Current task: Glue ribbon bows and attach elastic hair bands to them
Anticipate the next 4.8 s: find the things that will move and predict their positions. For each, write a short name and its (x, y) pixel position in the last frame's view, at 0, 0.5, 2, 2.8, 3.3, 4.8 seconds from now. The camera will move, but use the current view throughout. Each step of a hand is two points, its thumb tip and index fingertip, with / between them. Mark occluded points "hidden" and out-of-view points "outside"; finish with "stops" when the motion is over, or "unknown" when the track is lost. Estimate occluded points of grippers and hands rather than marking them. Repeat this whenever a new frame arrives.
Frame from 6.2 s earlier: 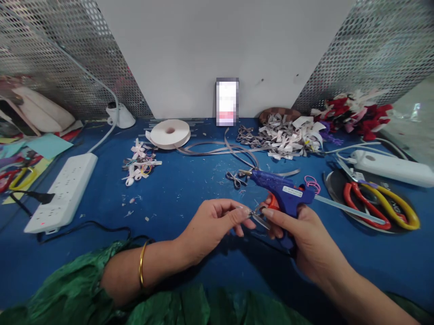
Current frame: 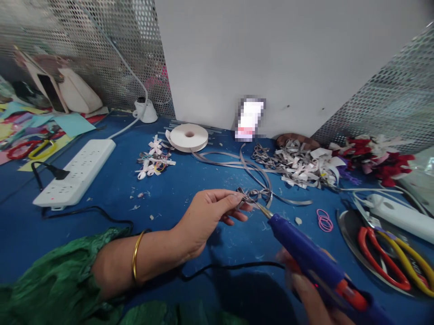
blue hot glue gun: (319, 268) (313, 235) (259, 247) stops
grey ribbon bow: (244, 197) (237, 186) (259, 213) (258, 216) (257, 211) (258, 218)
pink elastic hair band: hidden hidden hidden hidden (350, 251) (261, 232)
left hand: (245, 194)/(251, 203) (233, 183)/(241, 189) (254, 209)/(259, 221) (254, 211)/(261, 221) (253, 207)/(259, 213) (262, 219)/(266, 220)
right hand: (295, 270)/(287, 257) (297, 230)/(285, 241) (327, 209)/(324, 208) (357, 209)/(352, 201) (337, 237)/(320, 217) (270, 227)/(269, 232)

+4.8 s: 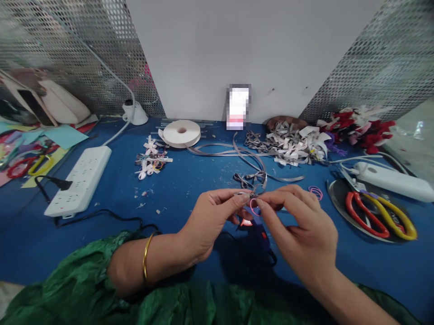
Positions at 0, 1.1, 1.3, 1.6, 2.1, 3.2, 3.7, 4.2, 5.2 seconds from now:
grey ribbon bow: (251, 195) (252, 197) (252, 197) (252, 197) (252, 198) (255, 203) (253, 203) (255, 200) (259, 209)
pink elastic hair band: (254, 206) (252, 208) (252, 208) (253, 208) (254, 208) (259, 213) (256, 216) (259, 211) (264, 221)
left hand: (253, 194)/(258, 195) (260, 204)/(258, 203) (255, 204)/(257, 204) (251, 203)/(256, 203) (252, 204)/(257, 203) (257, 208)/(255, 207) (252, 207)/(252, 209) (254, 202)/(255, 206) (258, 211)/(261, 215)
right hand: (261, 201)/(261, 205) (259, 204)/(260, 213) (259, 204)/(261, 214) (260, 201)/(262, 212) (258, 197)/(262, 201) (258, 203)/(259, 209) (257, 205)/(258, 211) (259, 199)/(257, 201) (306, 212)/(306, 199)

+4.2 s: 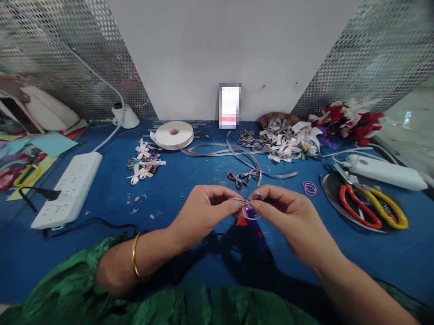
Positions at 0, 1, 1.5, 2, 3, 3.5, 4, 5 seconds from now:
grey ribbon bow: (247, 200) (252, 209) (256, 215) (255, 219) (255, 217) (254, 221) (256, 218) (258, 218)
pink elastic hair band: (251, 211) (256, 221) (257, 229) (258, 233) (259, 230) (255, 233) (260, 230) (261, 232)
left hand: (245, 202)/(246, 206) (250, 211)/(253, 215) (251, 216)/(256, 219) (251, 222)/(259, 224) stops
right hand: (250, 199)/(248, 201) (297, 209)/(297, 197) (266, 236)/(262, 224) (266, 237)/(260, 227) (265, 230)/(263, 227) (263, 231)/(257, 227) (266, 228)/(266, 228) (268, 224)/(269, 227)

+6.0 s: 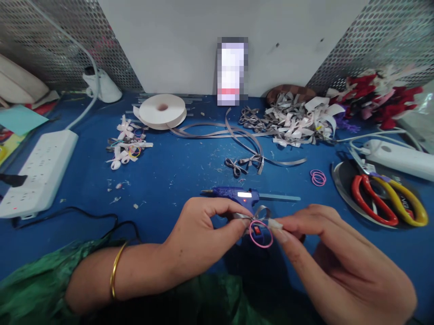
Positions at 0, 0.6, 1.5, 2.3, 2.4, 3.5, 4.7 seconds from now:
pink elastic hair band: (260, 234) (256, 238) (258, 239) (258, 240) (257, 240) (257, 240) (257, 245)
left hand: (246, 219)/(256, 222) (245, 223)/(258, 225) (246, 223)/(258, 228) (248, 224)/(258, 226) (246, 224)/(258, 229) (249, 226)/(259, 230) (248, 227)/(255, 227)
right hand: (276, 232)/(276, 231) (262, 235)/(258, 234) (264, 229)/(262, 232) (266, 232)/(261, 232) (262, 232)/(260, 232) (263, 230)/(262, 232) (289, 238)/(288, 253)

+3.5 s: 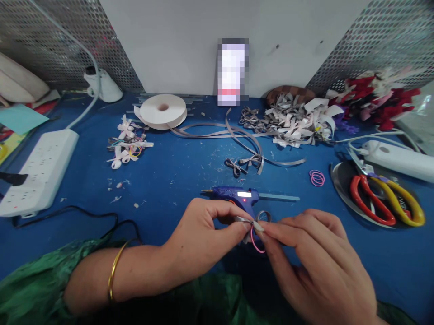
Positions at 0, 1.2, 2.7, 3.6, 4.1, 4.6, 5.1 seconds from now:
pink elastic hair band: (258, 238) (258, 242) (258, 258) (258, 258) (258, 257) (257, 260) (263, 258)
left hand: (250, 225)/(259, 229) (249, 225)/(256, 226) (241, 232)/(256, 236) (242, 228)/(256, 231) stops
right hand: (263, 228)/(262, 231) (289, 235)/(289, 249) (268, 240)/(267, 256) (269, 243)/(267, 253) (266, 240)/(262, 254) (271, 245)/(263, 261) (285, 246)/(285, 258)

